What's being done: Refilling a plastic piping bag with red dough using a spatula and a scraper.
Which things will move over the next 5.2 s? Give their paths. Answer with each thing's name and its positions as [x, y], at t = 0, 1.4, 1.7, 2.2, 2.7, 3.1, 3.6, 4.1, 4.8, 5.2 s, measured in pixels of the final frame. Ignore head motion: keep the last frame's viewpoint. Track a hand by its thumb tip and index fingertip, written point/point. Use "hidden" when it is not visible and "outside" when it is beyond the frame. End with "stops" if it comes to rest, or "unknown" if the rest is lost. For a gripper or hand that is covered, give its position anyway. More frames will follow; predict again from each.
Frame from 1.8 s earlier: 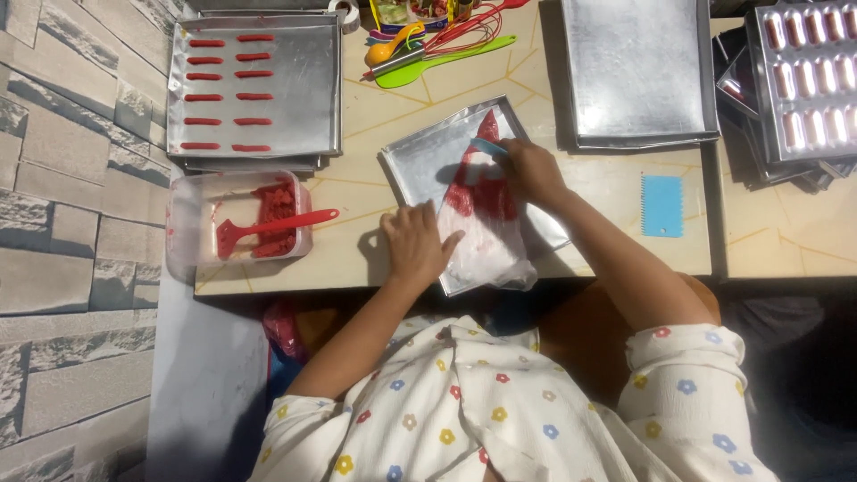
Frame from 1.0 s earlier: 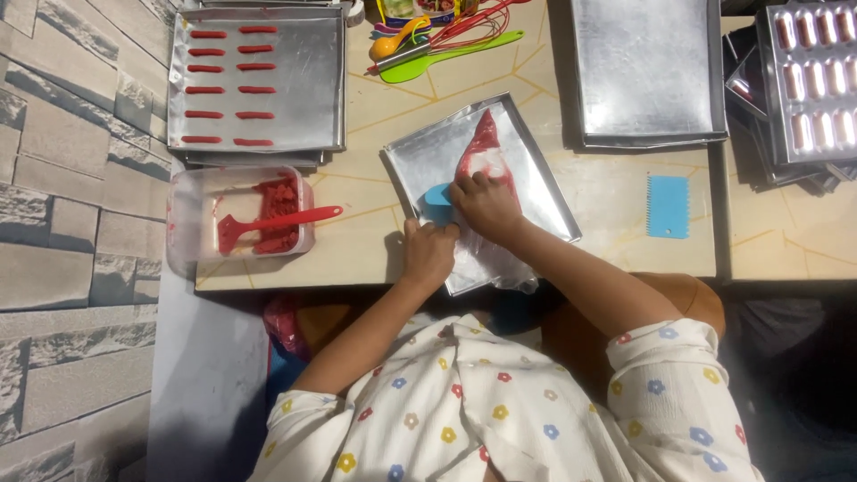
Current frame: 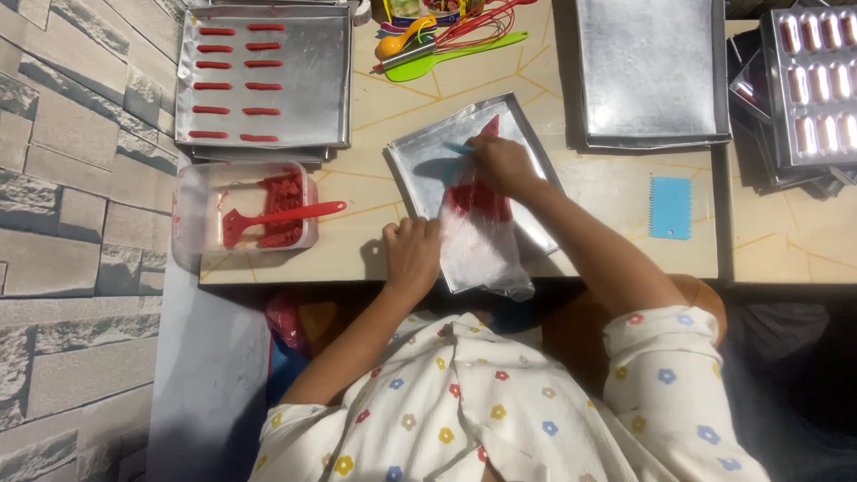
clear plastic piping bag with red dough: [478, 212] [468, 213] [467, 210] [473, 205] [476, 204] [478, 199] [479, 181] [478, 175] [472, 205] [470, 205]
rounded blue plastic scraper: [462, 149] [469, 194] [468, 178] [469, 175] [475, 173] [474, 173] [451, 211] [451, 207] [454, 184] [458, 177]
left hand: [438, 236]/[436, 234] [504, 269]/[503, 275] [503, 274]/[498, 280] [496, 267]/[491, 276] [482, 242]/[444, 205] [474, 233]/[458, 197] [470, 252]/[469, 250] [468, 252]/[468, 255] [476, 260]/[476, 262] [471, 269]/[475, 268]
right hand: [474, 156]/[472, 155] [483, 199]/[483, 189] [488, 183]/[486, 176] [486, 178]/[484, 174] [482, 184]/[481, 179] [484, 183]/[482, 180] [472, 208]/[467, 207] [469, 210]/[464, 200] [468, 186]/[470, 182] [480, 175]/[480, 176]

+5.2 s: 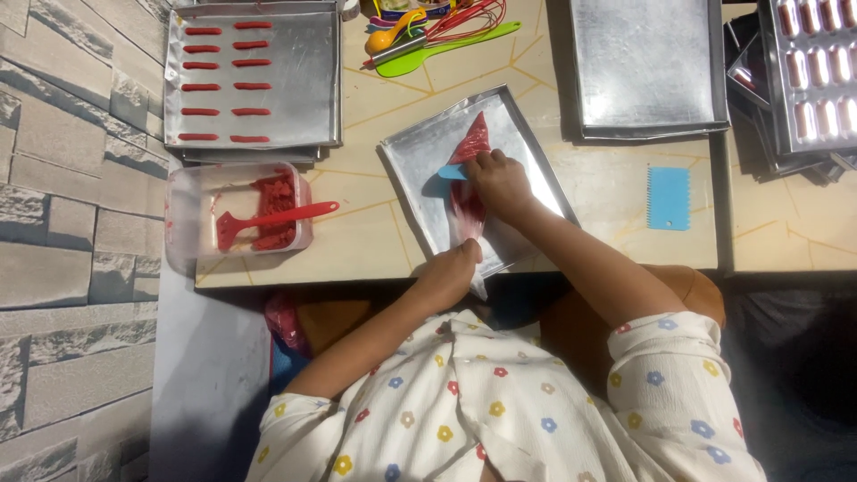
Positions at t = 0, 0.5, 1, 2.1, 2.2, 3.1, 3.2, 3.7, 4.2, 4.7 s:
clear plastic piping bag with red dough: [465, 201] [464, 180] [464, 173] [466, 196] [465, 194] [460, 187] [460, 186] [456, 181] [457, 201] [457, 187]
rounded blue plastic scraper: [453, 173] [441, 202] [432, 205] [464, 160] [472, 187] [450, 217] [451, 215] [452, 194] [454, 184] [445, 221]
left hand: [467, 265]/[471, 265] [449, 244]/[447, 245] [460, 251]/[459, 257] [458, 258]/[463, 219] [472, 264]/[483, 238] [460, 256]/[462, 262] [462, 255]/[463, 260] [469, 264]/[472, 266] [464, 272]/[469, 273] [464, 269]/[466, 267]
right hand: [474, 170]/[474, 171] [460, 200]/[457, 199] [453, 203]/[445, 197] [471, 171]/[469, 163] [480, 192]/[476, 185] [469, 223]/[467, 211] [470, 219]/[468, 208] [472, 202]/[472, 193] [471, 188]/[475, 181] [462, 217]/[461, 215]

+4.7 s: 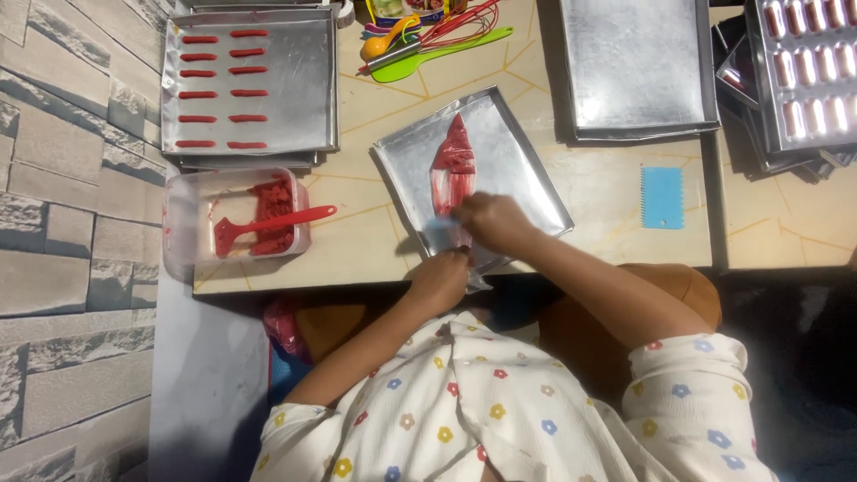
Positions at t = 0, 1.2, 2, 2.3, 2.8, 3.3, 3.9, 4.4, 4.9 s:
clear plastic piping bag with red dough: [453, 190] [449, 205] [449, 191] [450, 191] [446, 182] [448, 209] [460, 183] [457, 171] [454, 200]
rounded blue plastic scraper: [442, 224] [433, 184] [455, 223] [432, 233] [424, 216] [422, 183] [430, 229] [428, 203] [442, 168]
left hand: [461, 271]/[463, 269] [461, 274]/[462, 274] [468, 259]/[464, 252] [466, 273]/[462, 273] [459, 274]/[465, 267] [453, 281]/[465, 265] [458, 255]/[467, 257] [458, 249]/[463, 256] [452, 245]/[463, 252]
right hand: [459, 220]/[458, 218] [450, 183]/[450, 181] [469, 218]/[466, 216] [450, 237]/[449, 227] [444, 209]/[441, 209] [439, 185]/[439, 177] [451, 225]/[451, 225] [449, 195]/[446, 194] [456, 174]/[452, 174]

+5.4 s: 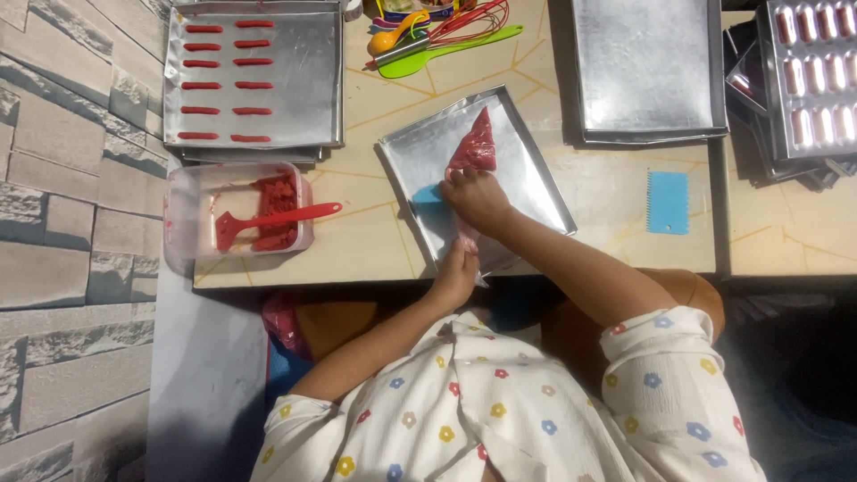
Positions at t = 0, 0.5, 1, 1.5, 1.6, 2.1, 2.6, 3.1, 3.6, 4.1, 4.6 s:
clear plastic piping bag with red dough: [470, 166] [472, 201] [469, 186] [461, 177] [459, 200] [457, 193] [452, 183] [454, 205] [457, 202] [456, 194] [457, 165]
rounded blue plastic scraper: [428, 195] [462, 172] [453, 225] [448, 195] [446, 187] [463, 162] [432, 219] [433, 187] [432, 179] [447, 164] [424, 194]
right hand: [455, 188]/[448, 187] [469, 180]/[471, 174] [466, 234]/[474, 225] [467, 203]/[468, 192] [469, 189]/[468, 184] [470, 174]/[471, 173] [457, 229]/[455, 219] [456, 184]/[451, 182] [453, 174]/[447, 172] [461, 168]/[458, 168] [449, 187]/[441, 185]

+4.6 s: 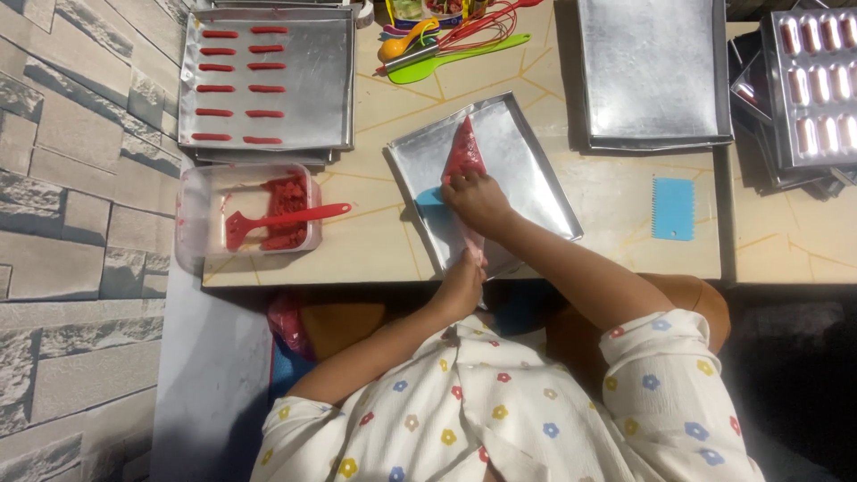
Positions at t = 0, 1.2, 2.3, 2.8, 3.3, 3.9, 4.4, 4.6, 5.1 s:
clear plastic piping bag with red dough: [463, 169] [468, 204] [464, 197] [463, 189] [475, 192] [471, 197] [472, 198] [476, 200] [473, 181]
rounded blue plastic scraper: [431, 197] [445, 164] [561, 150] stops
clear plastic tub of red dough: [249, 212] [249, 212] [248, 210] [286, 222] [306, 221] stops
left hand: [476, 263]/[487, 264] [477, 262]/[480, 262] [301, 258]/[293, 245] [343, 261]/[348, 249] [458, 234]/[455, 211] [460, 215]/[462, 213] [454, 204]/[450, 189] [468, 209]/[456, 204] [440, 200]/[437, 199]
right hand: [455, 191]/[448, 189] [455, 164]/[456, 163] [505, 202]/[498, 184] [465, 227]/[458, 224] [459, 204]/[467, 197] [479, 209]/[475, 196] [486, 196]/[482, 192] [487, 188]/[480, 193] [505, 182]/[504, 183]

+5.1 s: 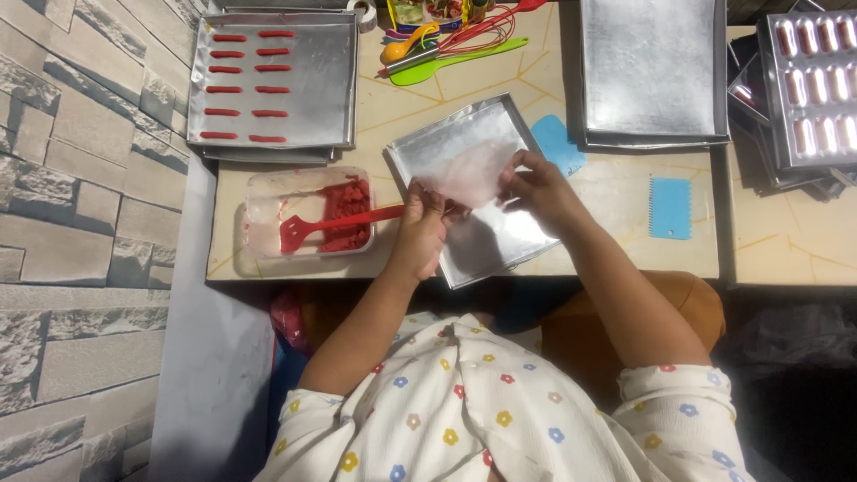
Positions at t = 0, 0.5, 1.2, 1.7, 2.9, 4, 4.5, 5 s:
clear plastic piping bag with red dough: [471, 175] [486, 179] [477, 167] [475, 184] [469, 198] [435, 225] [242, 187] [244, 204]
red spatula: [343, 221] [343, 221] [343, 221] [343, 221] [343, 221] [343, 221] [329, 220] [333, 237]
left hand: [438, 194]/[435, 193] [473, 191]/[467, 181] [460, 177]/[450, 168] [432, 163]/[430, 170] [438, 176]/[441, 188] [380, 213]/[382, 225] [183, 203]/[201, 207] [197, 218]/[216, 214]
right hand: [503, 177]/[502, 178] [493, 195]/[497, 171] [510, 170]/[505, 180] [505, 166]/[504, 182] [494, 181]/[493, 181] [500, 177]/[461, 170] [393, 220]/[372, 195] [315, 249]/[300, 244]

